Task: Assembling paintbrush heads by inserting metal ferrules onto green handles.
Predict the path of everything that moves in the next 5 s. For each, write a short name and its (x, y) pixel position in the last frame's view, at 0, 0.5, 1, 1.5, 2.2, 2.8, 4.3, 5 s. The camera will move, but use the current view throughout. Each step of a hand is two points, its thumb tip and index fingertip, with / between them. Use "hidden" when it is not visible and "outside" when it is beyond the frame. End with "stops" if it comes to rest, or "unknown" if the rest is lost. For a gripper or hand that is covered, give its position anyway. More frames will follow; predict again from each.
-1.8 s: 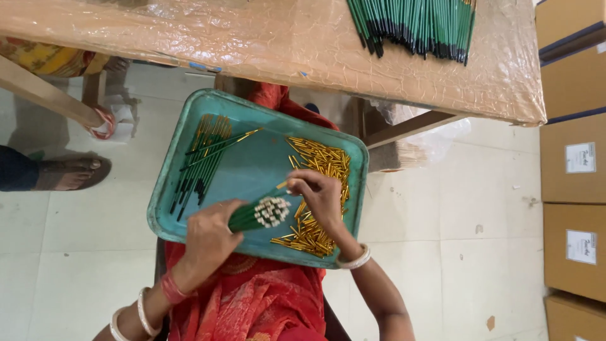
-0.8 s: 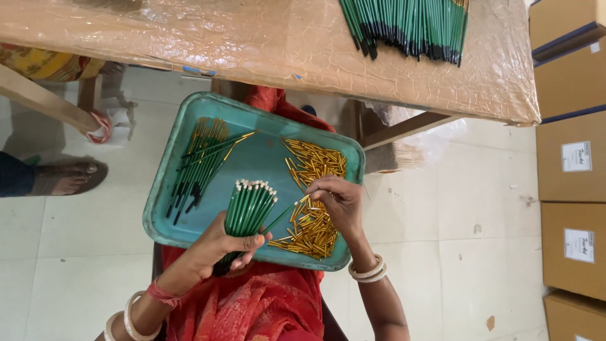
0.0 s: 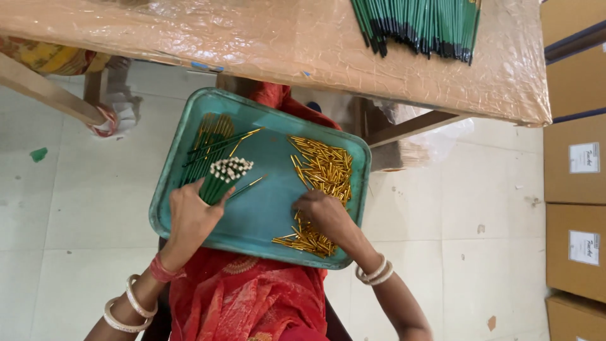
bundle of green brush handles: (222, 180) (249, 203) (250, 206) (252, 214) (239, 199) (248, 216) (243, 194) (252, 205)
gold metal ferrule: hidden hidden hidden hidden hidden (309, 205) (274, 202) hidden
left hand: (230, 189)/(220, 186) (257, 222)/(260, 219) (266, 226)/(264, 227) (265, 234)/(266, 234) (227, 212)/(231, 198) (263, 238)/(264, 239) (256, 211)/(260, 203) (269, 222)/(271, 220)
right hand: (303, 217)/(295, 206) (315, 216)/(309, 210) (316, 189)/(314, 184) (312, 195)/(312, 189) (307, 214)/(299, 209) (315, 199)/(310, 199) (310, 195)/(312, 188) (321, 200)/(318, 198)

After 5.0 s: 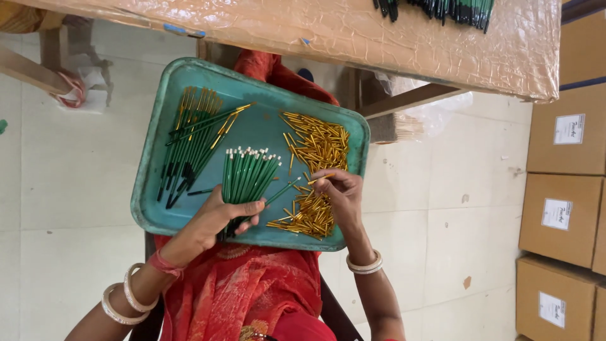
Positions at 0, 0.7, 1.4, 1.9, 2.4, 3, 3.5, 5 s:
bundle of green brush handles: (244, 185) (252, 192) (238, 181) (252, 194) (258, 192) (180, 167) (233, 173) (247, 182)
gold metal ferrule: (315, 180) (283, 165) hidden hidden hidden hidden hidden hidden
gold metal ferrule: hidden hidden (299, 180) (302, 173) (297, 180) (262, 151) hidden hidden
left hand: (263, 203)/(265, 200) (238, 205)/(243, 185) (254, 198)/(259, 199) (268, 215)/(261, 221) (269, 214)/(258, 218) (218, 162)/(220, 162) (254, 186)/(255, 181) (266, 200)/(266, 201)
right hand: (319, 179)/(315, 176) (295, 181)/(294, 174) (309, 174)/(304, 172) (313, 163)/(308, 162) (304, 170)/(299, 170) (290, 180)/(299, 168) (291, 193)/(292, 181) (326, 171)/(321, 170)

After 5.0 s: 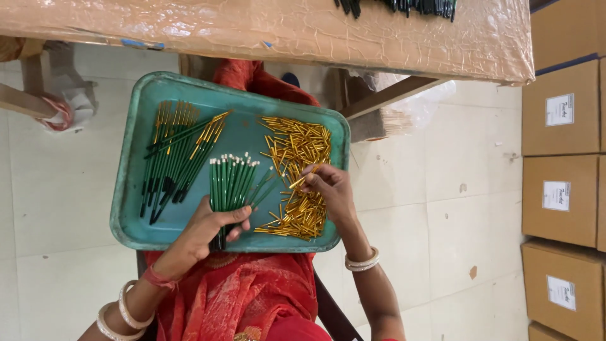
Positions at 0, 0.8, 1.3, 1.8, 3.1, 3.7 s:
bundle of green brush handles: (229, 192) (232, 204) (230, 202) (234, 209) (223, 209) (228, 206)
gold metal ferrule: (297, 182) (294, 188) (293, 190) (277, 186) hidden hidden
left hand: (250, 209)/(251, 210) (248, 223)/(248, 225) (246, 225)/(245, 225) (234, 221)/(233, 209) (240, 227)/(243, 233) (236, 225)/(231, 216)
right hand: (308, 175)/(303, 175) (302, 180)/(303, 175) (304, 184)/(306, 180) (283, 182)/(285, 179) (291, 176)/(288, 173) (281, 177)/(278, 172)

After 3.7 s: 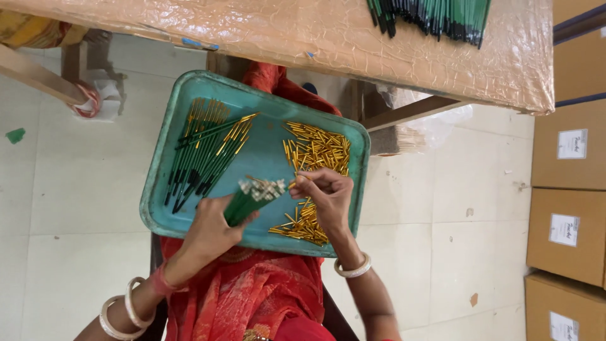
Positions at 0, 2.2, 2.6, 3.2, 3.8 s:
bundle of green brush handles: (248, 201) (417, 212) (403, 231) (375, 270) (250, 176)
gold metal ferrule: hidden (282, 183) (285, 177) (286, 182) (305, 169)
left hand: (254, 219)/(250, 211) (350, 317)/(408, 224) unknown
right hand: (302, 177)/(300, 172) (288, 175)/(283, 178) (294, 169)/(288, 171) (295, 174)/(289, 174) (315, 165)/(309, 161)

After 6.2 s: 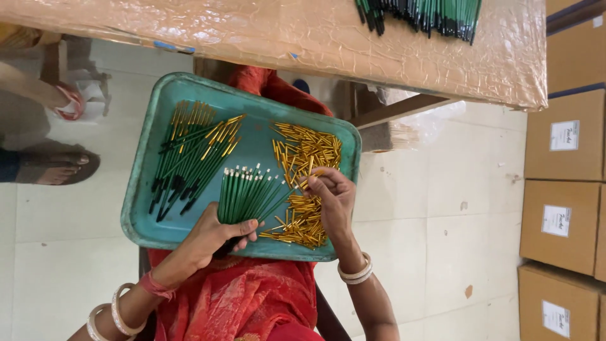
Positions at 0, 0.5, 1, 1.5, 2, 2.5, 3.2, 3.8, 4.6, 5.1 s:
bundle of green brush handles: (243, 203) (248, 201) (217, 198) (232, 203) (248, 214) (200, 185) (230, 205) (230, 206) (207, 197) (233, 210)
gold metal ferrule: (304, 182) (295, 179) (266, 183) hidden hidden hidden hidden hidden hidden hidden
gold metal ferrule: hidden hidden (304, 183) (293, 186) (283, 184) hidden hidden hidden hidden hidden
left hand: (256, 223)/(257, 225) (252, 218)/(246, 211) (212, 215)/(214, 196) (251, 221)/(254, 225) (234, 224)/(241, 203) (218, 196)/(215, 203) (252, 221)/(254, 230) (252, 222)/(251, 232) (230, 212)/(231, 212) (255, 231)/(253, 241)
right hand: (314, 179)/(312, 172) (303, 179)/(303, 176) (310, 176)/(313, 171) (304, 176)/(305, 174) (290, 181)/(291, 175) (306, 210)/(302, 203) (308, 196)/(303, 190) (302, 203)/(299, 193) (296, 199)/(297, 194) (306, 197)/(303, 199)

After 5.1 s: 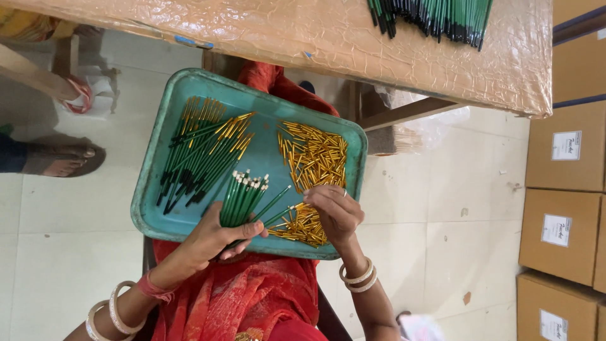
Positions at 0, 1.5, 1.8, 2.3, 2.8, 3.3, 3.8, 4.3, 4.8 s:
bundle of green brush handles: (240, 205) (242, 210) (245, 206) (261, 205) (243, 192) (256, 195) (247, 208) stops
gold metal ferrule: hidden (301, 191) (303, 195) (294, 173) (259, 150) hidden hidden hidden hidden
left hand: (261, 225)/(258, 235) (261, 232)/(267, 241) (261, 229)/(262, 235) (250, 215)/(257, 185) (261, 203)/(262, 203) (268, 214)/(270, 215) (262, 227)/(263, 236) stops
right hand: (312, 194)/(309, 195) (306, 187)/(303, 182) (309, 190)/(305, 188) (306, 171)/(300, 165) (330, 223)/(323, 219) (322, 200)/(319, 194) (319, 199)/(318, 194) (317, 206)/(317, 201) (317, 207)/(318, 201)

